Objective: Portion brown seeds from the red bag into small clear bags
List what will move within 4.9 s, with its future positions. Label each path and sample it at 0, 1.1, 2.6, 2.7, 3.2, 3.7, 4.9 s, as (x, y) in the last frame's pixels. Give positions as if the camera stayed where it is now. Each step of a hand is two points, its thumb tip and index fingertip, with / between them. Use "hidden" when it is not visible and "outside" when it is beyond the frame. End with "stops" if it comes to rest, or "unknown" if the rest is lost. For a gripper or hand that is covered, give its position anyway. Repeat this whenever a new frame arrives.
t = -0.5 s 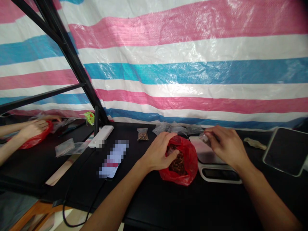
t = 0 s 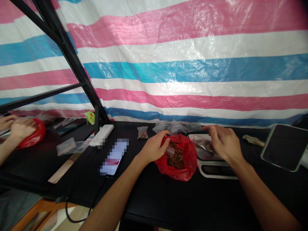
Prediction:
small clear zip bag: (204, 145) (201, 141) (204, 142) (205, 142) (205, 142) (206, 142) (189, 148)
left hand: (168, 139)/(170, 133) (156, 130)/(161, 129) (156, 130)/(161, 131) (157, 130)/(161, 131) (164, 147)/(173, 140) (162, 145)/(173, 137) (160, 142)/(170, 133)
right hand: (210, 128)/(202, 129) (197, 145)/(194, 132) (210, 144)/(196, 134) (212, 142)/(198, 132) (214, 135)/(204, 131) (212, 141)/(201, 134) (188, 150)/(177, 135)

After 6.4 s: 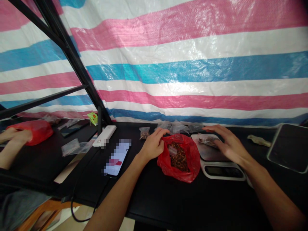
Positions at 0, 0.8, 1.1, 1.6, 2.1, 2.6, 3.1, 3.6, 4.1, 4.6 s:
small clear zip bag: (208, 141) (207, 140) (209, 134) (191, 147) (192, 146) (192, 145) (208, 138) (207, 143) stops
left hand: (161, 141)/(171, 133) (160, 140)/(170, 133) (160, 140)/(170, 132) (160, 140)/(169, 133) (160, 140)/(170, 133) (161, 140)/(170, 133) (160, 139)/(170, 133) (167, 148)/(174, 139) (166, 137)/(172, 137) (166, 136)/(171, 136)
right hand: (214, 140)/(203, 129) (211, 145)/(199, 131) (207, 138)/(200, 125) (190, 148)/(180, 136) (191, 146)/(181, 135) (189, 146)/(182, 134) (206, 141)/(196, 133) (215, 138)/(204, 130) (219, 130)/(212, 124) (208, 134)/(209, 121)

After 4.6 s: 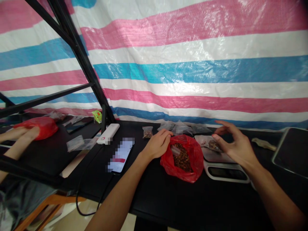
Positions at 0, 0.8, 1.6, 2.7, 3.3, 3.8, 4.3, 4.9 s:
small clear zip bag: (212, 145) (180, 145) (179, 147) (180, 146) (184, 149) (186, 151) (149, 129) (147, 132)
left hand: (169, 135)/(174, 136) (185, 150)/(186, 143) (179, 136)/(179, 142) (180, 137)/(181, 143) (185, 141)/(184, 142) (187, 143)/(187, 145) (147, 126)/(145, 123) (164, 136)/(165, 135)
right hand: (212, 135)/(214, 122) (188, 144)/(184, 136) (187, 141)/(184, 143) (188, 142)/(187, 145) (188, 142)/(186, 142) (186, 144)/(186, 146) (196, 138)/(192, 131) (200, 137)/(194, 133)

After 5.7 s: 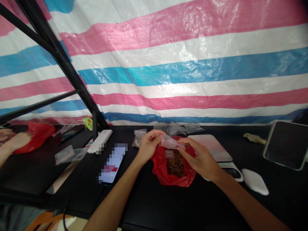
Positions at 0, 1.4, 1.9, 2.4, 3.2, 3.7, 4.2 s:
small clear zip bag: (170, 142) (159, 148) (159, 145) (159, 143) (154, 136) (165, 140) (168, 145)
small clear plastic scoop: (169, 154) (177, 153) (182, 151) (178, 152) (177, 147) (176, 141) (177, 145)
left hand: (165, 135)/(164, 134) (171, 156)/(168, 146) (171, 148)/(169, 149) (172, 146)/(169, 145) (162, 135)/(159, 130) (170, 145)/(168, 131) (174, 148)/(174, 133)
right hand: (180, 148)/(177, 143) (186, 155)/(173, 150) (188, 154)/(180, 150) (187, 157)/(177, 151) (180, 150)/(175, 143) (179, 146)/(177, 137) (177, 150)/(172, 140)

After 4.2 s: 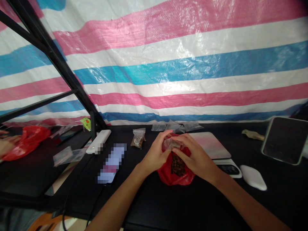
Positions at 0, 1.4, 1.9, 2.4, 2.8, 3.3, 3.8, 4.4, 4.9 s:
red plastic bag of seeds: (176, 166) (176, 166) (176, 166) (176, 166) (173, 162) (176, 155) (173, 156) stops
small clear zip bag: (167, 144) (171, 146) (170, 147) (169, 145) (157, 140) (152, 136) (152, 137) (151, 136) (154, 140)
small clear plastic scoop: (175, 144) (179, 146) (177, 147) (175, 145) (177, 153) (184, 139) (185, 153) (178, 151) (179, 156)
left hand: (173, 147)/(172, 131) (174, 150)/(173, 140) (178, 152)/(175, 144) (174, 150)/(172, 142) (165, 141)/(158, 144) (159, 148)/(159, 141) (161, 145)/(159, 141) (158, 144)/(157, 140) (163, 147)/(163, 146)
right hand: (176, 149)/(170, 139) (175, 148)/(173, 143) (176, 152)/(172, 145) (179, 147)/(173, 140) (182, 154)/(172, 151) (188, 142)/(183, 134) (191, 156)/(180, 153) (182, 155)/(178, 150) (182, 159)/(181, 156)

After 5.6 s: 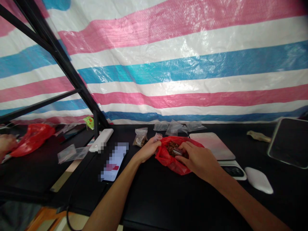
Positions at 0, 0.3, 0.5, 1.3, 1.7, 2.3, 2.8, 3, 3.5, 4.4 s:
red plastic bag of seeds: (175, 155) (174, 155) (173, 155) (174, 161) (174, 161) (174, 161) (174, 161) (172, 156) (172, 158) (178, 164)
small clear zip bag: (158, 137) (158, 137) (157, 137) (168, 149) (169, 150) (171, 150) (159, 139) (160, 141) (156, 139) (167, 146)
small clear plastic scoop: (179, 151) (174, 151) (174, 149) (175, 148) (175, 149) (177, 148) (179, 156) (179, 156) (177, 155) (174, 145)
left hand: (163, 146)/(165, 143) (164, 147)/(165, 143) (166, 144)/(164, 139) (178, 155)/(174, 147) (179, 156)/(174, 148) (179, 155)/(175, 144) (166, 139)/(163, 138) (168, 144)/(163, 142) (164, 150)/(163, 145) (176, 150)/(173, 143)
right hand: (178, 155)/(180, 152) (178, 154)/(178, 151) (177, 151)/(177, 149) (175, 152)/(173, 144) (174, 155)/(172, 146) (178, 149)/(175, 145) (186, 156)/(179, 155) (185, 158)/(178, 155) (182, 161)/(173, 154) (177, 149)/(172, 139)

